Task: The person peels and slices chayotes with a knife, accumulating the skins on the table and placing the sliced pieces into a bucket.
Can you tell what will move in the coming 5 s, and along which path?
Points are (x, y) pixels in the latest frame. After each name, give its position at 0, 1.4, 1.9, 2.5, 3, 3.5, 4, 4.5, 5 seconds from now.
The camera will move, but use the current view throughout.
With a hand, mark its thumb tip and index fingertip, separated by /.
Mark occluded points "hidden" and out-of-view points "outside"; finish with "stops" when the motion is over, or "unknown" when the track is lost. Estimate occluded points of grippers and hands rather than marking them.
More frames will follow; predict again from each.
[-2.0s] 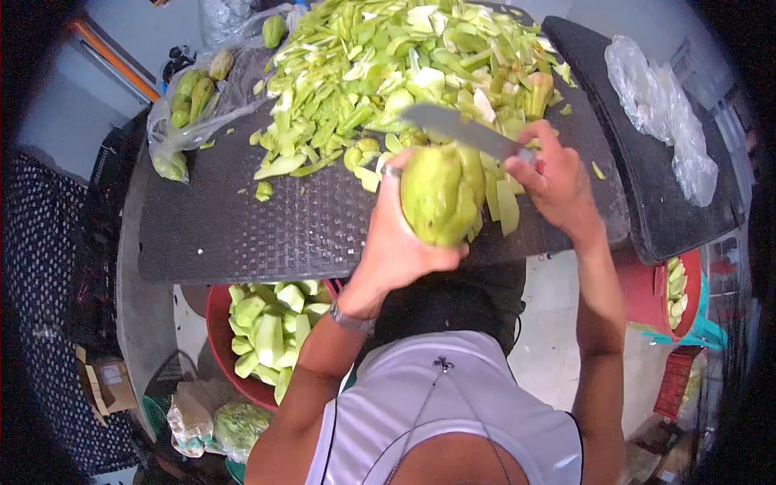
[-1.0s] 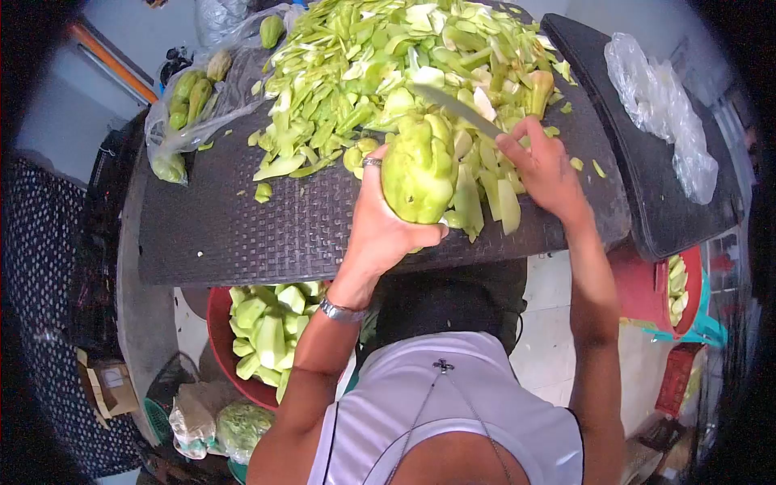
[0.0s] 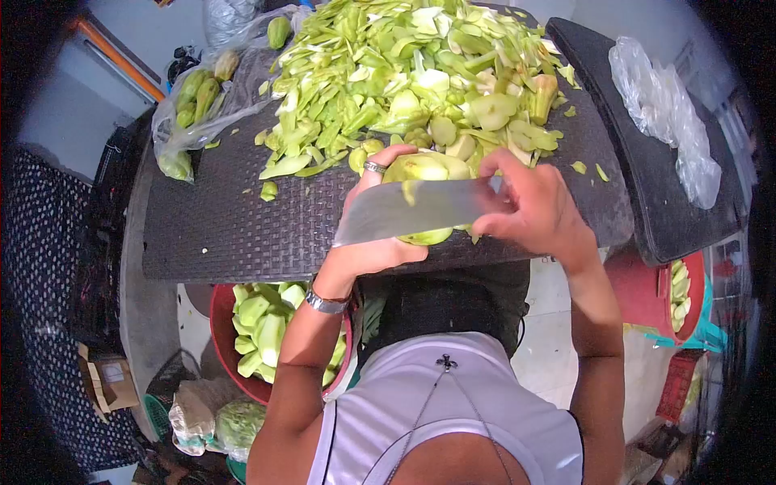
large green chayote: (426, 194) (404, 187) (425, 192) (410, 186) (370, 161) (425, 178) (436, 183) (446, 180) (444, 184)
broad kitchen knife with red handle: (444, 204) (465, 147) (439, 205) (493, 127) (468, 170) (434, 228) (439, 232) (452, 221) (446, 230)
left hand: (427, 239)/(408, 150) (420, 235)/(388, 156) (436, 246)/(409, 159) (434, 230)/(419, 162) (320, 148)/(391, 130) (389, 168)/(430, 151) (417, 189)/(421, 150) (427, 179)/(417, 140) (396, 171)/(416, 146)
right hand: (471, 215)/(497, 176) (487, 175)/(518, 165) (460, 229)/(489, 178) (514, 141)/(525, 163) (519, 147)/(519, 169) (446, 260)/(484, 197) (452, 265)/(488, 201) (467, 256)/(501, 194) (460, 265)/(500, 194)

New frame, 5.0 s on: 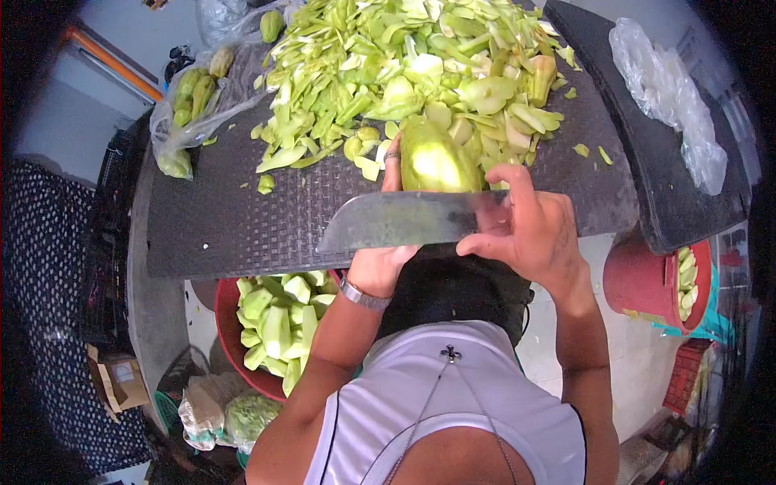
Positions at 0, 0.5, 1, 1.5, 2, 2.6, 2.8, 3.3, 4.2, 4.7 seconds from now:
large green chayote: (438, 170) (436, 169) (437, 168) (416, 158) (426, 159) (435, 166) (437, 166) (444, 190) (424, 163) (425, 169)
broad kitchen knife with red handle: (439, 217) (443, 217) (449, 193) (466, 130) (441, 207) (444, 215) (445, 217) (444, 174) (429, 219) (455, 165)
left hand: (387, 158)/(408, 132) (431, 197)/(406, 140) (432, 219)/(405, 136) (404, 164)/(431, 137) (401, 153)/(416, 128) (396, 149)/(419, 127) (394, 150)/(413, 122) (451, 233)/(430, 151) (386, 147)/(430, 134) (381, 160)/(409, 142)
right hand: (454, 252)/(495, 178) (461, 246)/(496, 178) (470, 215)/(498, 170) (492, 163)/(516, 156) (462, 235)/(496, 176) (463, 243)/(492, 180) (462, 245)/(491, 181) (475, 192)/(503, 149) (443, 253)/(482, 181) (478, 189)/(507, 155)

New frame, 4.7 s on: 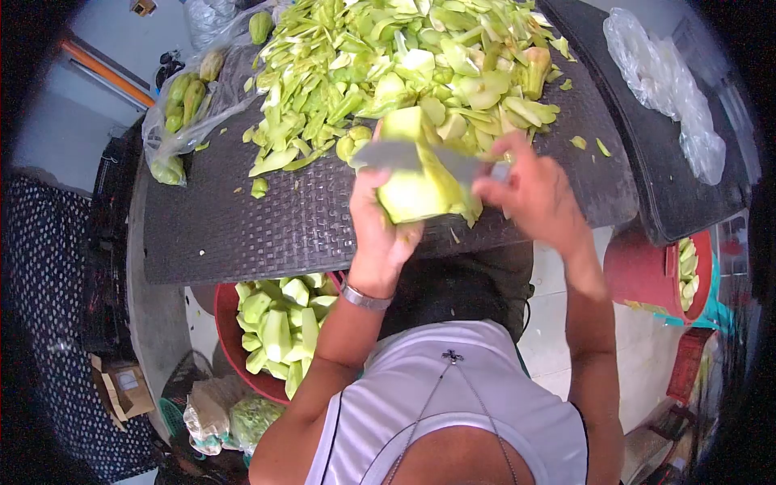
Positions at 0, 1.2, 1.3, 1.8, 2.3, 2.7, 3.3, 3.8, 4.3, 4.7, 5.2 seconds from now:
large green chayote: (418, 167) (419, 158) (420, 160) (405, 163) (404, 160) (398, 158) (411, 168) (425, 161) (426, 160) (427, 171) (418, 166)
broad kitchen knife with red handle: (449, 162) (428, 200) (428, 205) (444, 170) (411, 161) (491, 96) (515, 73) (432, 182) (435, 203) (450, 140) (454, 169)
left hand: (373, 160)/(402, 140) (367, 147)/(410, 133) (374, 153)/(416, 139) (361, 159)/(403, 137) (353, 151)/(397, 135) (351, 130)/(391, 119) (376, 140)/(408, 129) (387, 154)/(411, 146) (386, 155)/(416, 142) (396, 147)/(428, 143) (369, 158)/(409, 138)
right hand: (473, 187)/(502, 151) (450, 232)/(484, 174) (452, 230)/(484, 173) (465, 197)/(496, 163) (449, 175)/(472, 144) (511, 120)/(540, 128) (508, 76)/(559, 69) (451, 217)/(496, 186) (452, 233)/(495, 196) (467, 185)/(505, 179) (474, 195)/(511, 175)

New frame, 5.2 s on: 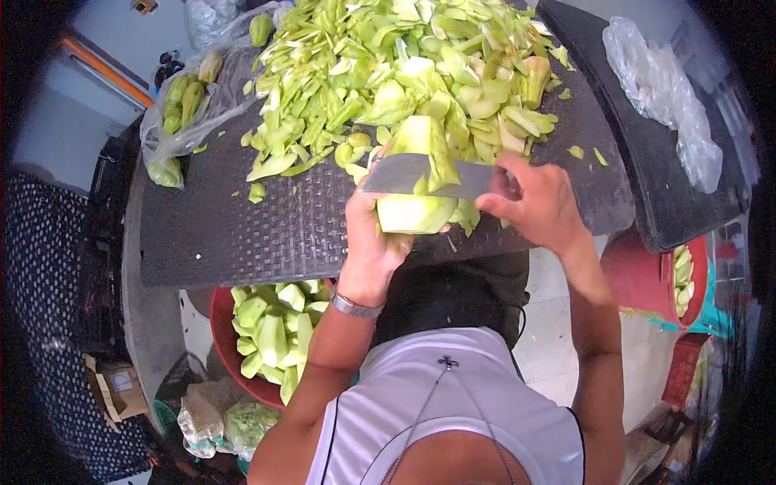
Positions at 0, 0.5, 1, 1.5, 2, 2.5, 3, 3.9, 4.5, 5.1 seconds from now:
large green chayote: (417, 176) (405, 169) (441, 173) (441, 172) (428, 183) (424, 161) (426, 166) (425, 185) (415, 168) (412, 163)
broad kitchen knife with red handle: (453, 178) (496, 104) (440, 216) (447, 220) (501, 104) (421, 220) (437, 215) (444, 174) stops
left hand: (369, 167)/(409, 147) (367, 150)/(407, 135) (400, 212)/(435, 171) (394, 179)/(447, 164) (373, 169)/(439, 151) (370, 152)/(435, 144) (373, 160)/(430, 142) (360, 178)/(430, 162) (351, 154)/(418, 138) (385, 140)/(426, 130)
right hand: (473, 205)/(509, 185) (517, 136)/(537, 157) (459, 248)/(494, 213) (473, 241)/(503, 202) (521, 132)/(542, 154) (444, 255)/(479, 197) (459, 242)/(498, 177) (467, 219)/(494, 174) (493, 158)/(503, 162) (449, 235)/(483, 172)

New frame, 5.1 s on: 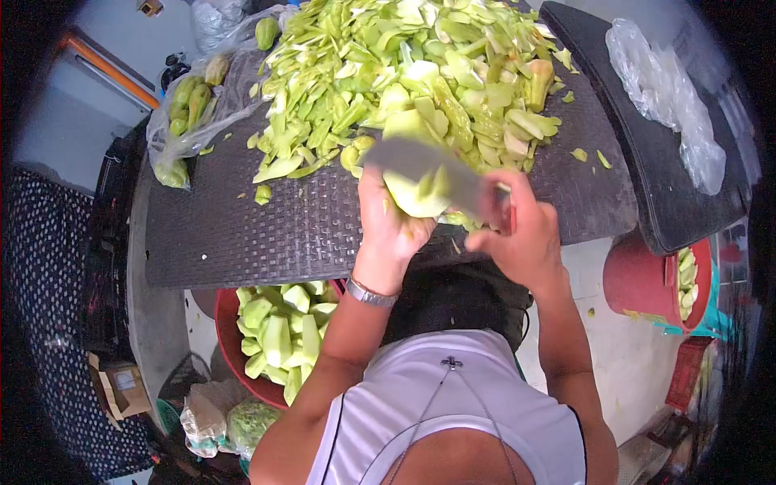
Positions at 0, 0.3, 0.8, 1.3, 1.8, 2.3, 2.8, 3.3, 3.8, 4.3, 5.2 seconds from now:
large green chayote: (416, 166) (433, 168) (438, 174) (443, 183) (414, 185) (425, 171) (430, 171) (407, 173) (417, 175) (425, 171) (411, 173)
broad kitchen knife with red handle: (451, 179) (439, 225) (447, 223) (458, 204) (499, 119) (426, 225) (436, 222) (465, 189) (468, 133) (424, 230) (497, 110)
left hand: (390, 144)/(431, 133) (404, 151)/(441, 142) (399, 155)/(449, 147) (397, 168)/(449, 156) (367, 155)/(416, 139) (396, 152)/(423, 140) (402, 165)/(425, 152) (367, 158)/(400, 145) (379, 152)/(417, 141) (391, 172)/(425, 147) (367, 165)/(414, 148)
right hand: (452, 237)/(486, 175) (448, 266)/(488, 204) (468, 249)/(502, 217) (482, 234)/(510, 195) (522, 153)/(542, 154) (440, 264)/(483, 195) (458, 250)/(493, 192) (482, 215)/(512, 171) (496, 165)/(517, 172) (446, 264)/(483, 200) (515, 143)/(536, 147)

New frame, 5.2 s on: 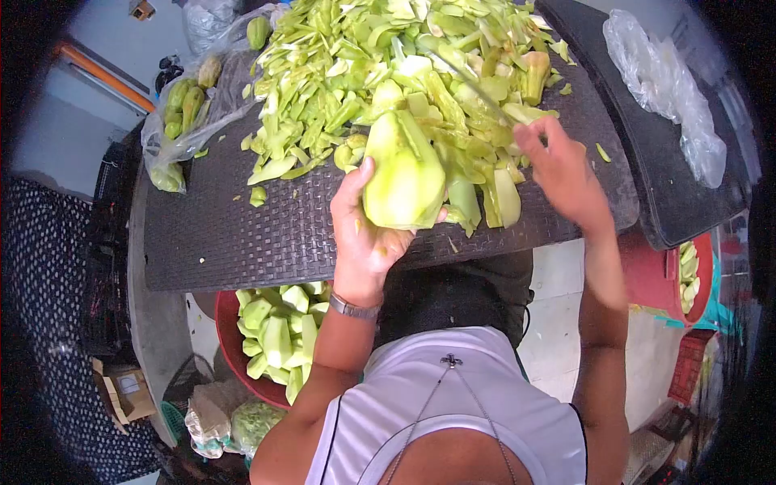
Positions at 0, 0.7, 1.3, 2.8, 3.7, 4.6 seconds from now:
large green chayote: (404, 172) (429, 206) (413, 190) (386, 169) (389, 176) (401, 200)
broad kitchen knife with red handle: (492, 104) (459, 151) (431, 203) (419, 167) (419, 160) (449, 144)
left hand: (359, 165)/(407, 145) (394, 217)/(432, 172) (370, 167)/(428, 154) (341, 132)/(391, 126) (347, 137)/(378, 136) (395, 213)/(390, 184)
right hand: (511, 139)/(533, 142) (487, 175)/(516, 144) (467, 237)/(497, 186) (461, 221)/(422, 212) (444, 210)/(422, 229) (467, 184)/(469, 178)

